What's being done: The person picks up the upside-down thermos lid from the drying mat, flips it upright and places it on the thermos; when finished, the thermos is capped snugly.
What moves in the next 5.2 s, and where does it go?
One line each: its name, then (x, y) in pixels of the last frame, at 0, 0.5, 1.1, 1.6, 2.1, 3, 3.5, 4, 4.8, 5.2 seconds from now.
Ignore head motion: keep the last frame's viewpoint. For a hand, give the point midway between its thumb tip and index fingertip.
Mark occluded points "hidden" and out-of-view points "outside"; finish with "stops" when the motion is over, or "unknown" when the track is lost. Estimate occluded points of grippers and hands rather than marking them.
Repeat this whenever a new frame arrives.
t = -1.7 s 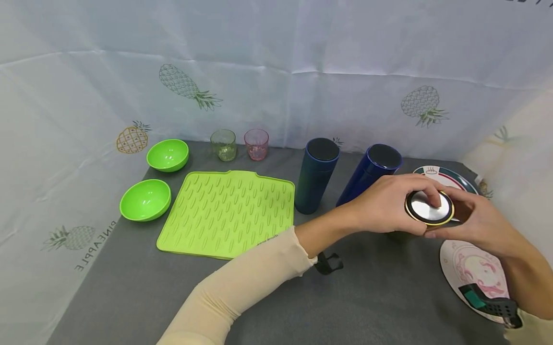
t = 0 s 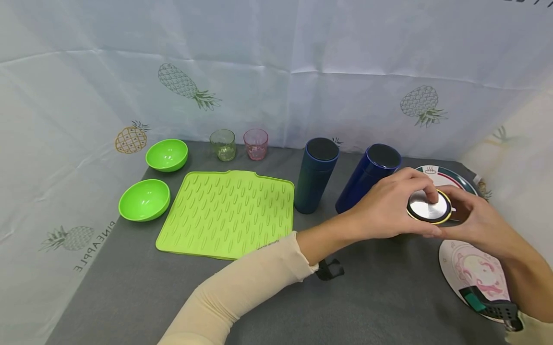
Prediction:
left hand: (441, 221) (439, 219) (436, 219) (439, 218) (432, 219) (433, 216) (434, 212) (433, 213) (430, 216) (427, 215)

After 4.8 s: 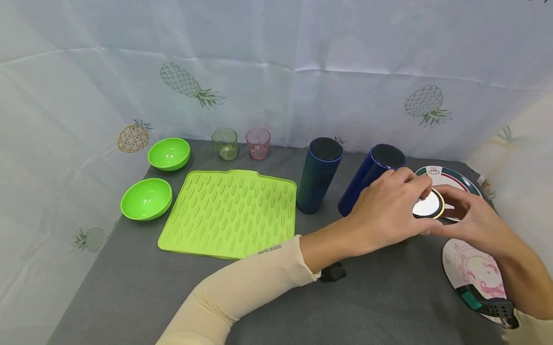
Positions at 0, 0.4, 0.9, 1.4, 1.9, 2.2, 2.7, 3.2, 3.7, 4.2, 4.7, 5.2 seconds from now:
gold thermos lid with silver top: (425, 203) (425, 203) (423, 205) (423, 204) (420, 200) (420, 201) (423, 205) (420, 207) (421, 206) (424, 200) (448, 174) (442, 159)
gold thermos body: (404, 231) (404, 231) (404, 231) (405, 231) (404, 231) (404, 231) (404, 232) (402, 231) (403, 231) (405, 227) (414, 198) (408, 188)
left hand: (435, 218) (431, 217) (429, 221) (437, 219) (432, 214) (433, 212) (431, 219) (420, 224) (423, 223) (428, 217) (423, 208) (368, 207)
right hand: (429, 212) (428, 212) (429, 211) (427, 212) (425, 213) (424, 213) (424, 215) (423, 215) (425, 212) (429, 211) (442, 189) (438, 173)

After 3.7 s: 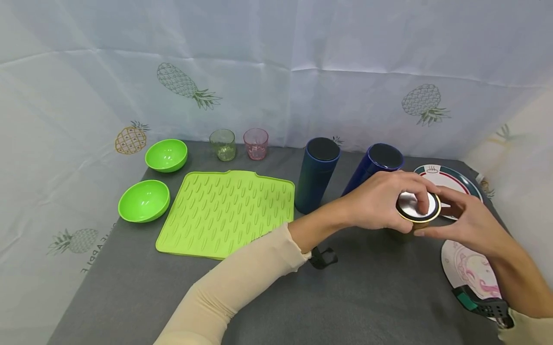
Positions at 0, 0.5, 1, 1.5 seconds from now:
gold thermos lid with silver top: (418, 206) (422, 199) (446, 173) (440, 158)
gold thermos body: (401, 231) (403, 227) (412, 198) (406, 188)
left hand: (421, 223) (426, 217) (420, 208) (365, 207)
right hand: (423, 211) (427, 210) (440, 188) (435, 172)

